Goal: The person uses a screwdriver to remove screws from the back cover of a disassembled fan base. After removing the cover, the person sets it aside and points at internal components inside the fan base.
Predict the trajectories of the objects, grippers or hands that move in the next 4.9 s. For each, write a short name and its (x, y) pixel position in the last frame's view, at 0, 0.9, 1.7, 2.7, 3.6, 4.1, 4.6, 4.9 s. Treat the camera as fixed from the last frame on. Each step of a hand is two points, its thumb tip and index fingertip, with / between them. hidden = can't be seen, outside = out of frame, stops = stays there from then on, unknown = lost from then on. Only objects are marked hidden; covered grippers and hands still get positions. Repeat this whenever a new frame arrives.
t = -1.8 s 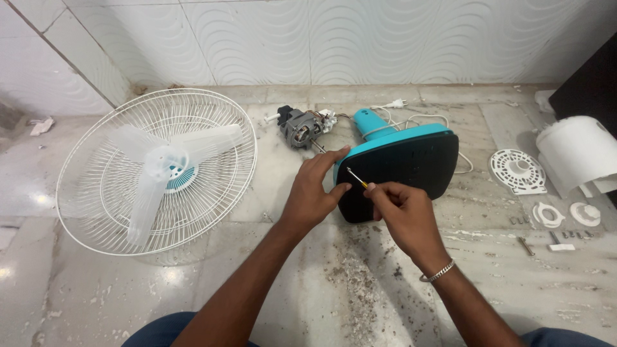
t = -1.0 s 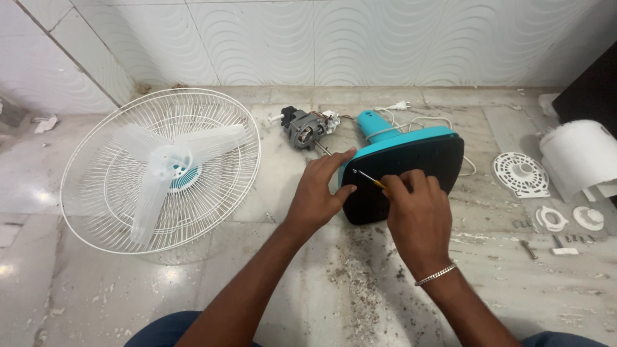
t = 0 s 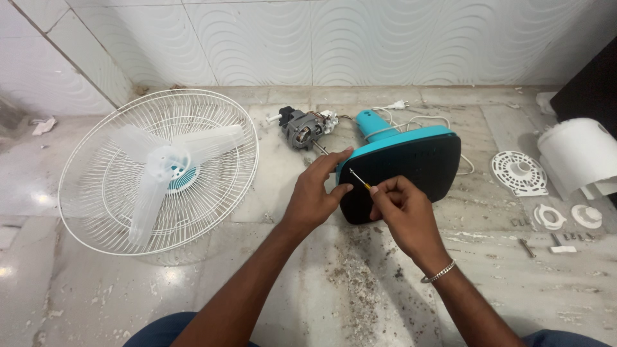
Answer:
yellow-handled screwdriver: (369, 188) (392, 188) (451, 240) hidden (453, 239) stops
small silver screw: (351, 171) (353, 172) (353, 172) (353, 172) (363, 177) (405, 171) hidden hidden
left hand: (353, 190)/(352, 146) (353, 189)/(352, 147) (353, 190)/(351, 147) (356, 192)/(356, 150) (358, 192)/(363, 153) (350, 188)/(348, 147) (346, 185)/(363, 148) (345, 183)/(363, 148)
right hand: (375, 190)/(376, 199) (392, 195)/(399, 187) (444, 243)/(456, 233) (386, 184)/(392, 182) (364, 180)/(369, 175) (410, 175)/(413, 168) (502, 207)/(508, 195) (526, 217)/(529, 209)

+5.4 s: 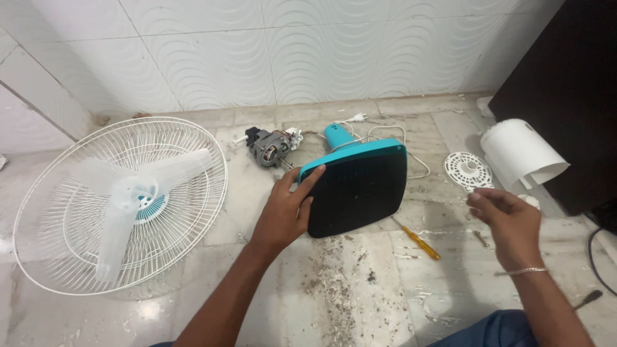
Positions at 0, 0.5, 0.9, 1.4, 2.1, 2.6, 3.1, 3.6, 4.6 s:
black plastic base cover: (354, 192) (355, 196) (354, 197) (355, 196) (353, 196) (355, 196) (355, 199) (353, 206) (344, 258)
teal fan base: (349, 152) (356, 153) (352, 153) (352, 152) (349, 152) (348, 152) (347, 176) stops
left hand: (310, 199)/(322, 165) (318, 204)/(323, 166) (317, 205)/(321, 165) (318, 204)/(322, 165) (316, 205)/(320, 165) (316, 204)/(318, 166) (308, 204)/(299, 156) (310, 218)/(286, 175) (273, 291)/(291, 238)
right hand: (475, 199)/(476, 192) (489, 217)/(493, 212) (465, 224)/(473, 221) (463, 222)/(471, 219) (465, 201)/(472, 202) (391, 200)/(404, 193) (394, 204)/(402, 192) (405, 212)/(405, 210) (398, 243)/(382, 235)

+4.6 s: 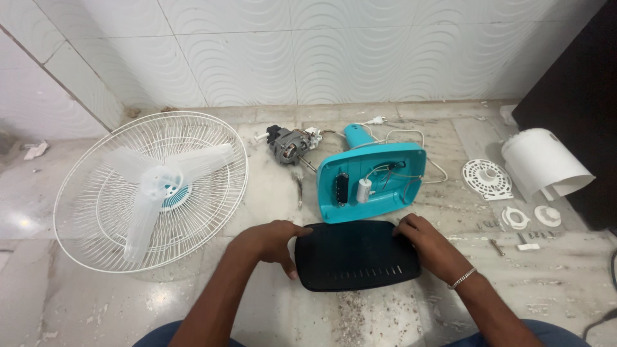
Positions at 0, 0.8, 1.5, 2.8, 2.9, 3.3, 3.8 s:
black plastic base cover: (358, 254) (353, 267) stops
teal fan base: (370, 179) (370, 179) (361, 168) (368, 167) stops
left hand: (288, 280)/(308, 232) (320, 207)/(313, 212) (308, 198)/(303, 183) (295, 223)/(294, 223) (295, 224)/(291, 225) (299, 229)/(303, 231) (310, 246)/(297, 239)
right hand: (413, 244)/(397, 235) (420, 208)/(431, 188) (416, 213)/(424, 181) (398, 248)/(402, 239) (398, 249)/(402, 239) (400, 244)/(404, 234) (397, 250)/(410, 244)

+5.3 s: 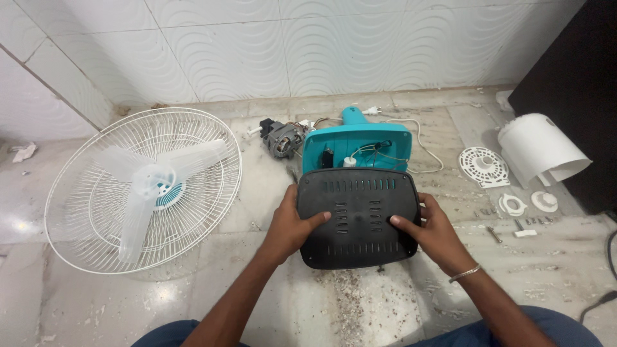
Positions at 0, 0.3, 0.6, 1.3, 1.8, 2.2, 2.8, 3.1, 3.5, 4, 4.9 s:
black plastic base cover: (358, 218) (359, 214) (359, 209) (359, 215) (358, 210) (381, 205) (383, 189) (387, 202) (397, 193) (423, 159) (453, 119)
left hand: (327, 215)/(311, 188) (328, 211)/(310, 189) (326, 209)/(311, 183) (314, 192)/(325, 192) (300, 190)/(323, 199) (287, 177)/(301, 172) (323, 203)/(325, 197) (317, 205)/(330, 195) (334, 212)/(355, 199) (313, 189)/(330, 159) (320, 182)/(302, 142)
right hand: (396, 219)/(407, 199) (394, 218)/(409, 195) (396, 214)/(413, 190) (412, 203)/(410, 189) (414, 206)/(430, 165) (426, 202)/(418, 188) (421, 197)/(421, 189) (419, 230)/(410, 231) (446, 234)/(418, 229) (455, 204)/(458, 182) (490, 134)/(482, 136)

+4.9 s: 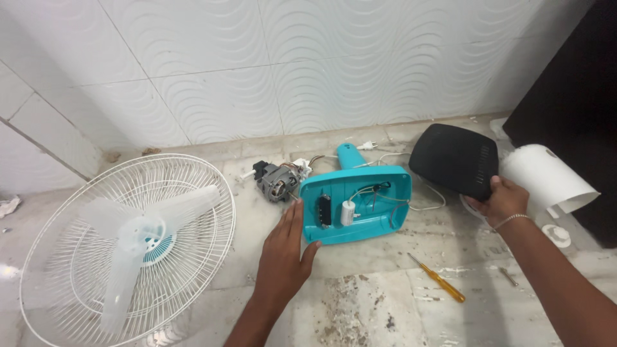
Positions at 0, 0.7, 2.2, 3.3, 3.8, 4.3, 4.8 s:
yellow-handled screwdriver: (437, 278) (437, 278) (437, 278) (423, 278) (428, 261) (419, 257) (406, 262)
black plastic base cover: (454, 161) (438, 157) (440, 164) stops
teal fan base: (355, 204) (355, 204) (355, 204) (355, 204) (360, 229) (353, 238) (359, 231)
left hand: (318, 242)/(298, 201) (316, 246)/(297, 204) (285, 237)/(277, 243) (315, 192)/(302, 164) (303, 215)/(299, 210) (290, 253)/(290, 257) (298, 254)/(297, 252)
right hand: (494, 176)/(485, 177) (457, 172)/(455, 172) (419, 252)/(425, 257) (418, 289)/(430, 278) (434, 276)/(434, 265) (418, 260)/(413, 254) (405, 265)/(402, 258)

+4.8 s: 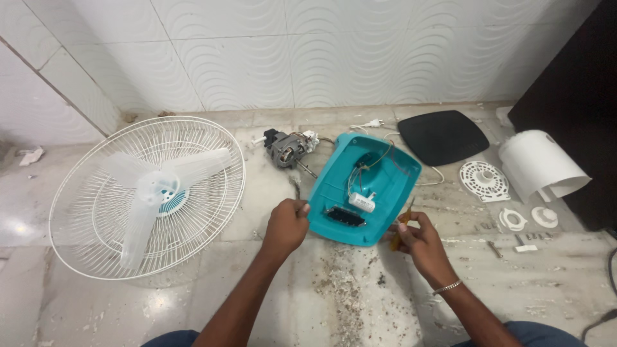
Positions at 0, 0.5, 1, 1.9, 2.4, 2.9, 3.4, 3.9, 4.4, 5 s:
yellow-handled screwdriver: (403, 224) (419, 204) (420, 211) (412, 203) (415, 205) (403, 202) (416, 201) (422, 222) (363, 229) (354, 229)
teal fan base: (363, 189) (358, 182) (360, 181) (359, 180) (358, 180) (353, 179) (356, 180) stops
left hand: (306, 207)/(305, 207) (314, 221)/(317, 211) (327, 216)/(313, 192) (288, 197)/(302, 203) (326, 215)/(318, 200) (315, 215)/(313, 201) (321, 215)/(313, 198) (327, 213)/(315, 196) (332, 214)/(318, 206) (335, 215)/(318, 207)
right hand: (402, 225)/(400, 220) (417, 207)/(416, 200) (417, 216)/(420, 205) (411, 210)/(412, 200) (410, 207)/(406, 205) (403, 208)/(400, 204) (412, 207)/(415, 201) (427, 211)/(411, 212) (362, 233)/(361, 233) (356, 235)/(354, 234)

